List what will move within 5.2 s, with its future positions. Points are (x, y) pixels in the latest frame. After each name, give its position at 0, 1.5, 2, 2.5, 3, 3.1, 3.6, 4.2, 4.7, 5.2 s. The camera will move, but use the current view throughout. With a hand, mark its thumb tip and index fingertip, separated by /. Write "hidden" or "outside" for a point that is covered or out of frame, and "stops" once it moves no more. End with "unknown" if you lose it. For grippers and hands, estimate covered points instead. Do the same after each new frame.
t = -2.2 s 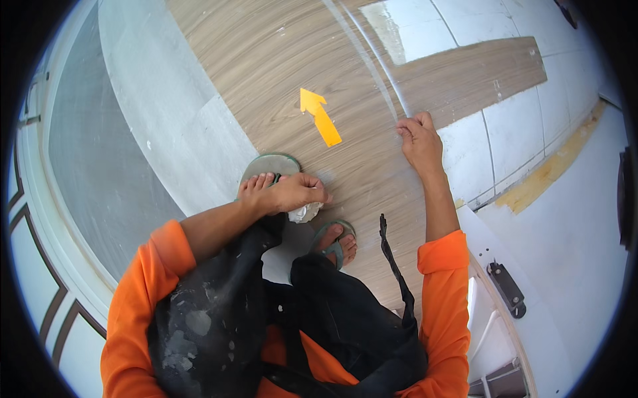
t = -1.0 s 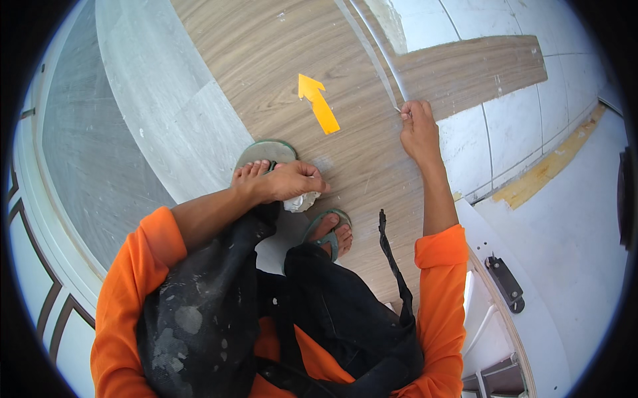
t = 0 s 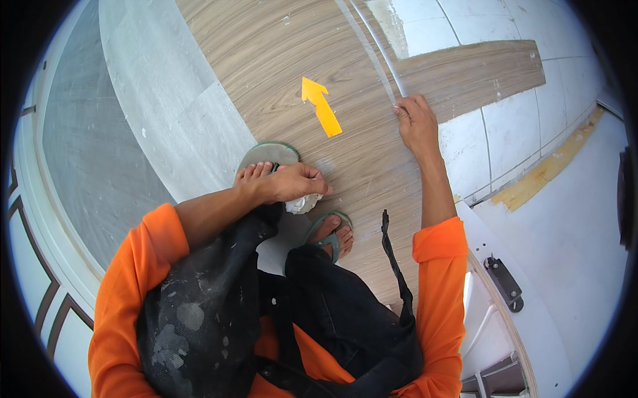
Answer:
crumpled ball of white masking tape: (302, 204) (305, 185) (365, 187) (436, 207) (405, 205) (362, 192) (321, 113) (225, 87) (202, 142) (201, 134)
left hand: (330, 191)/(317, 197) (325, 156)/(325, 169) (395, 153)/(399, 157) (456, 210)/(458, 191) (456, 208)/(441, 197) (426, 196)/(416, 174) (357, 95)/(361, 99) (238, 70)/(250, 64) (204, 126)/(216, 122) (205, 118)/(216, 114)

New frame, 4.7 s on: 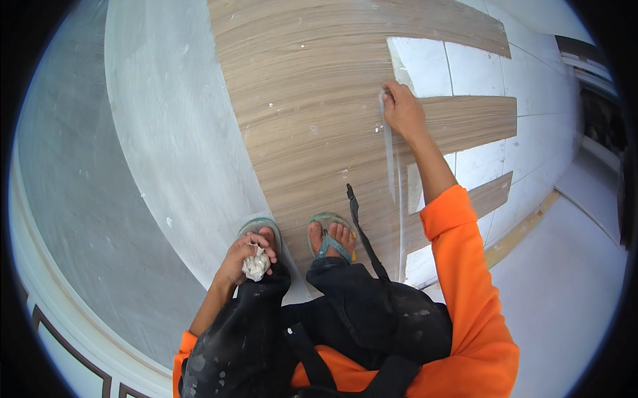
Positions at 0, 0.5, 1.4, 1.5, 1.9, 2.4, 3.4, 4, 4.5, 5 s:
right hand: (387, 95)/(385, 85) (386, 98)/(384, 90) (385, 101)/(381, 92) (385, 101)/(382, 94) (385, 102)/(382, 94) (385, 108)/(380, 90) (388, 110)/(390, 96) (391, 96)/(388, 93) stops

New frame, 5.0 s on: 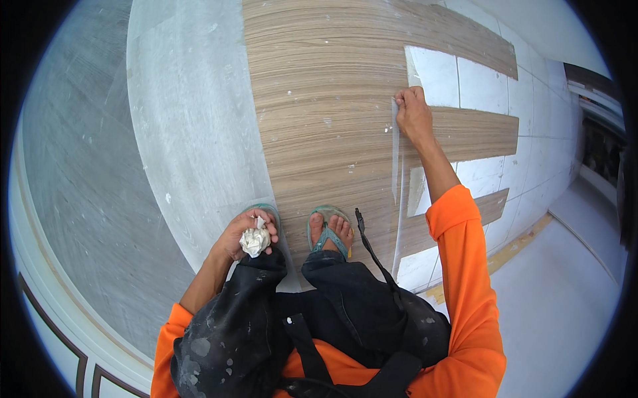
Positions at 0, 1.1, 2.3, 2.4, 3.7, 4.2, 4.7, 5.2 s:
strip of white masking tape: (395, 149) (394, 152) (394, 155) (393, 156) (387, 183) stops
right hand: (400, 99)/(400, 97) (405, 110)/(402, 108) (420, 156)/(418, 153) (420, 158)/(418, 155) (399, 136)/(396, 127) (399, 139)/(395, 131) (399, 142)/(396, 134) (399, 135)/(400, 126)

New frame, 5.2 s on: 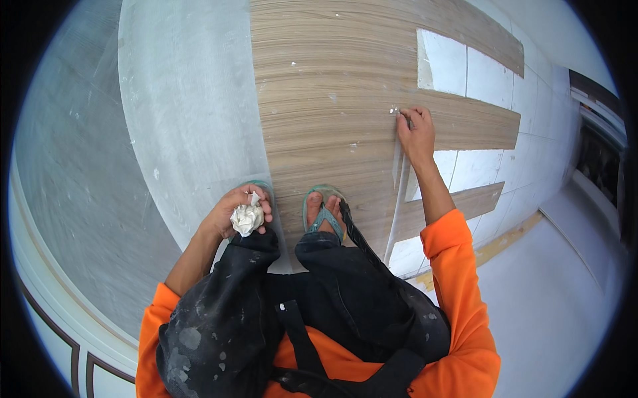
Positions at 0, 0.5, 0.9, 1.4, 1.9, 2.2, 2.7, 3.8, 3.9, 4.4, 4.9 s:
crumpled ball of white masking tape: (247, 218) (247, 219) (247, 218) (247, 218) (246, 218) (246, 218) (246, 218) (246, 218) (245, 218) (246, 218) (286, 184)
strip of white masking tape: (396, 161) (396, 161) (396, 161) (396, 161) (395, 149) (396, 147) (397, 148) (399, 175) (400, 179) (411, 213) hidden
right hand: (402, 117)/(404, 109) (404, 117)/(402, 112) (403, 115)/(403, 107) (404, 120)/(403, 117) (409, 133)/(408, 131) (412, 135)/(412, 134) (413, 145)/(412, 144) (413, 202)/(413, 202) (413, 205)/(413, 206) (430, 219)/(431, 220) (319, 173)/(319, 171)

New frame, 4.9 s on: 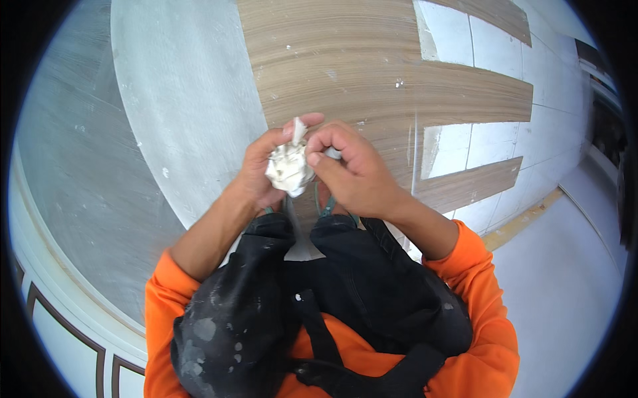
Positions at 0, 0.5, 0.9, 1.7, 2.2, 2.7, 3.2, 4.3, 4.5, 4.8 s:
crumpled ball of white masking tape: (289, 167) (284, 169) (266, 179) (266, 198) (268, 198) (268, 198) (268, 197) (267, 194) (271, 188) (289, 201)
left hand: (287, 128)/(315, 126) (279, 128)/(297, 139) (270, 146)/(275, 156) (269, 168)/(274, 178) (270, 168)/(275, 179) (269, 168)/(275, 179) (271, 168)/(276, 179) (260, 161)/(276, 175) (262, 154)/(287, 151) (291, 177)/(299, 179)
right hand: (321, 152)/(321, 151) (308, 176)/(301, 155) (365, 154)/(367, 153) (412, 137)/(411, 125) (411, 142)/(410, 129) (410, 134)/(411, 126) (416, 144)/(415, 141) (415, 179)/(415, 176) (370, 181)/(370, 171) (314, 213)/(303, 187)

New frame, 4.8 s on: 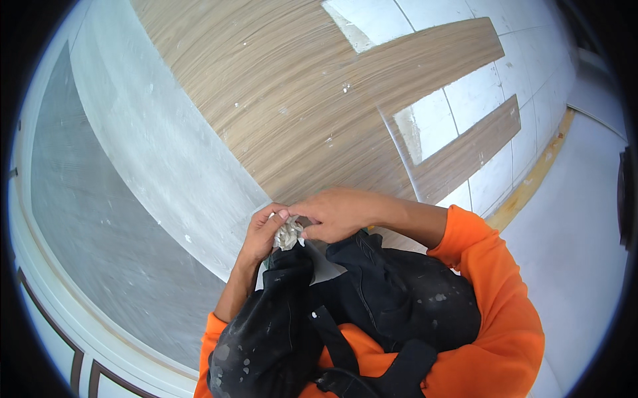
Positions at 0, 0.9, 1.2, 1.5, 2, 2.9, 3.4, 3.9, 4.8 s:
crumpled ball of white masking tape: (287, 233) outside hidden hidden hidden hidden hidden hidden hidden
left hand: (283, 212)/(292, 211) outside unknown
right hand: (308, 237)/(294, 218) outside unknown

